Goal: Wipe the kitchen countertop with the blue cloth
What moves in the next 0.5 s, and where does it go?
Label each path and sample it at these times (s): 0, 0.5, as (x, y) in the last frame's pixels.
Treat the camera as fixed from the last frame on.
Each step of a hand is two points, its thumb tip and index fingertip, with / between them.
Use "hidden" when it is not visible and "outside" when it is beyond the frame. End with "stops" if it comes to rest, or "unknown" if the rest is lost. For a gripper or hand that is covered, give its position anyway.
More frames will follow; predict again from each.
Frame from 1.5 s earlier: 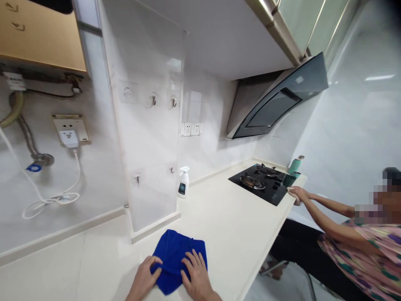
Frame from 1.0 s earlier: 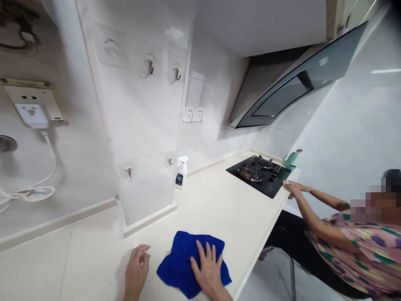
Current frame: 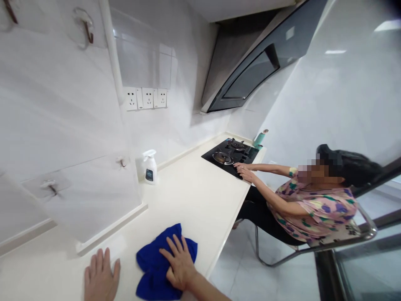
blue cloth: (163, 263) (215, 216)
right hand: (165, 274)/(160, 250) (218, 219)/(215, 207)

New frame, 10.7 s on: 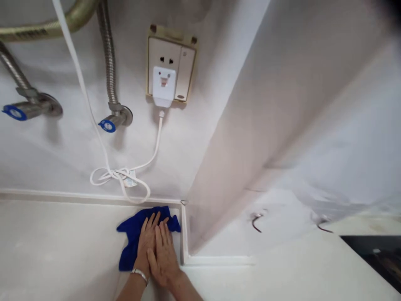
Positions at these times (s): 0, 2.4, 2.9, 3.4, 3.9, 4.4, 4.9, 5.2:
blue cloth: (144, 234) (107, 237) (139, 232) (156, 241) outside outside outside outside
left hand: (162, 234)/(166, 219) (134, 223)/(124, 211) (163, 226)/(156, 212) (177, 243)/(175, 227) outside outside outside outside

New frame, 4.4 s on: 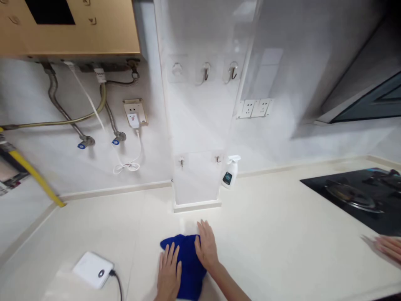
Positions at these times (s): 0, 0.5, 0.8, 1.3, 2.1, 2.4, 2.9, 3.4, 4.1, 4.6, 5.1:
blue cloth: (187, 264) (186, 269) (191, 270) (210, 225) (211, 259) (207, 256) (211, 290) (206, 248) (216, 218) (269, 242) (257, 297)
left hand: (178, 264)/(180, 248) (173, 248)/(175, 245) (175, 240)/(180, 238) (180, 234)/(190, 229) (189, 240)/(193, 231) (203, 257)/(208, 243) (207, 297)/(210, 276) (205, 254)/(206, 237) (215, 220)/(214, 210) (270, 246)/(270, 232) outside/(264, 287)
right hand: (199, 242)/(199, 228) (204, 253)/(199, 238) (213, 251)/(208, 248) (239, 252)/(226, 241) (235, 253)/(234, 237) (210, 260)/(206, 243) outside/(210, 274) (211, 253)/(205, 235) (219, 218)/(216, 208) (275, 248)/(271, 233) outside/(265, 287)

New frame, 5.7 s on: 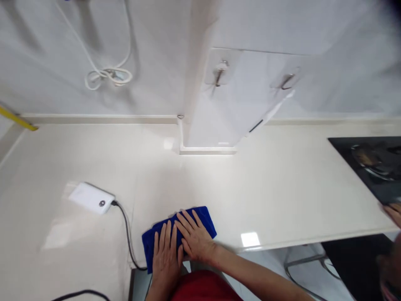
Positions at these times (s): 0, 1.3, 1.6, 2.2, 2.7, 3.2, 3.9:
blue cloth: (178, 236) (117, 138) (139, 135) (156, 179) (222, 233) (263, 219) (194, 178)
left hand: (178, 245)/(176, 227) (117, 138)/(114, 131) (139, 136)/(138, 128) (154, 180)/(155, 168) (218, 238)/(221, 223) (266, 230)/(272, 213) (191, 181)/(193, 167)
right hand: (182, 243)/(174, 222) (121, 137)/(115, 129) (143, 136)/(139, 129) (160, 181)/(155, 168) (227, 241)/(221, 227) (262, 222)/(259, 209) (196, 180)/(194, 168)

